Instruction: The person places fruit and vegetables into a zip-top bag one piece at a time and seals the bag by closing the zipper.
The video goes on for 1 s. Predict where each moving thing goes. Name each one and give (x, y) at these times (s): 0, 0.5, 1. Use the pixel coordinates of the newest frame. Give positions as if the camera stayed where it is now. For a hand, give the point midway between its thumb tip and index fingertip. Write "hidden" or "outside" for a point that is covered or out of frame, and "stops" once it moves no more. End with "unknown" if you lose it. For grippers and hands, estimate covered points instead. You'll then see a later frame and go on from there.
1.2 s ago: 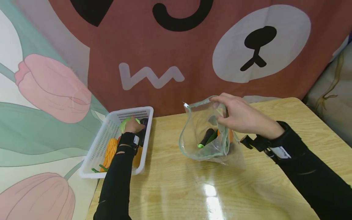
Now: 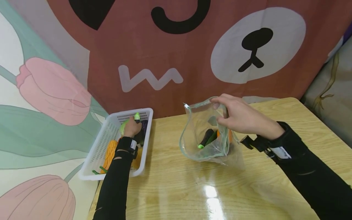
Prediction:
slender eggplant with bright green stem: (138, 126) (141, 107) (155, 99)
left hand: (138, 119) (143, 102) (155, 89)

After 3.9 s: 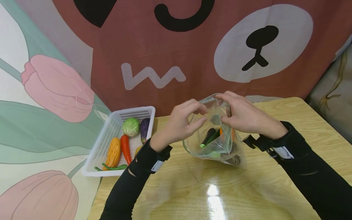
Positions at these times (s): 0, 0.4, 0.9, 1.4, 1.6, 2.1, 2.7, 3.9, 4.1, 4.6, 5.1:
green cabbage: (131, 126) (131, 126) (131, 126) (131, 125) (131, 125) (133, 125) (133, 126) (135, 117) (139, 114) (151, 106) (175, 109)
left hand: (208, 117) (165, 95) (147, 108) (140, 116) (140, 118) (137, 122) (135, 125) (134, 114) (138, 111) (149, 103) (171, 109)

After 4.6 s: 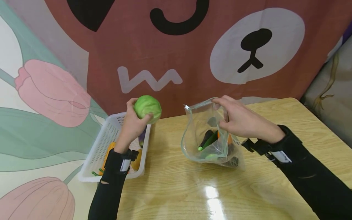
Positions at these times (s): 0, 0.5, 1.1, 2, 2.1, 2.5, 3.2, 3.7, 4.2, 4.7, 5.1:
green cabbage: (147, 109) (170, 113) (204, 128) (203, 130) (204, 132) (205, 132) (208, 129) (204, 131) stops
left hand: (146, 106) (168, 112) (197, 127) (209, 134) (211, 135) (213, 134) (217, 126) (203, 124) (161, 108) (146, 118) (145, 121)
right hand: (218, 112) (216, 112) (214, 112) (209, 112) (210, 112) (208, 111) (211, 108) (213, 106) (213, 109) stops

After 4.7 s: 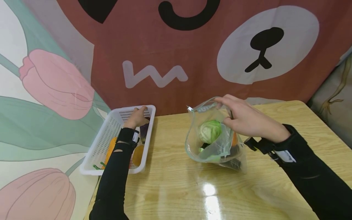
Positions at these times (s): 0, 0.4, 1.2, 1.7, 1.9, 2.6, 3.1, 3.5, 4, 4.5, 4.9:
plump dark purple eggplant: (145, 128) (145, 127) (145, 126) (140, 106) (144, 101) (163, 94) (188, 105) (209, 120) (213, 127) (214, 132) (216, 142)
left hand: (149, 114) (148, 117) (145, 124) (140, 108) (143, 103) (162, 93) (188, 105) (210, 121) (219, 127) (219, 132) (222, 138)

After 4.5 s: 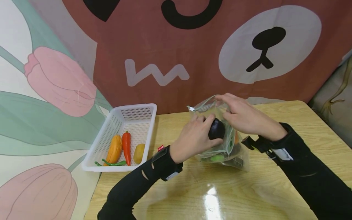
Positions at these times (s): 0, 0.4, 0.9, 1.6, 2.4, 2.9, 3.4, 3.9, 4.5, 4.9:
plump dark purple eggplant: (215, 130) (217, 141) (238, 153) stops
wrinkled yellow-orange squash: (114, 150) (114, 150) (114, 150) (114, 150) hidden hidden hidden (128, 145) (132, 126) (141, 113)
left hand: (220, 130) (223, 137) (218, 130) (165, 105) (135, 124) (131, 136) (129, 139) (131, 143) (136, 116) (146, 104)

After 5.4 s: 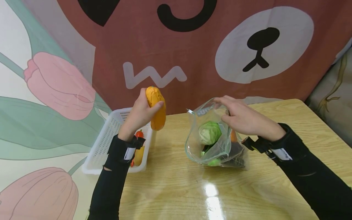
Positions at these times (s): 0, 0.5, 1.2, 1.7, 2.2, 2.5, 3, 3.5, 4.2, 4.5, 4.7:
wrinkled yellow-orange squash: (156, 108) (179, 106) (212, 122) (215, 130) (218, 134) (216, 135) stops
left hand: (159, 98) (182, 98) (216, 121) (218, 131) (227, 133) (221, 125) (164, 110) (146, 125) (144, 135) (143, 137) (142, 135)

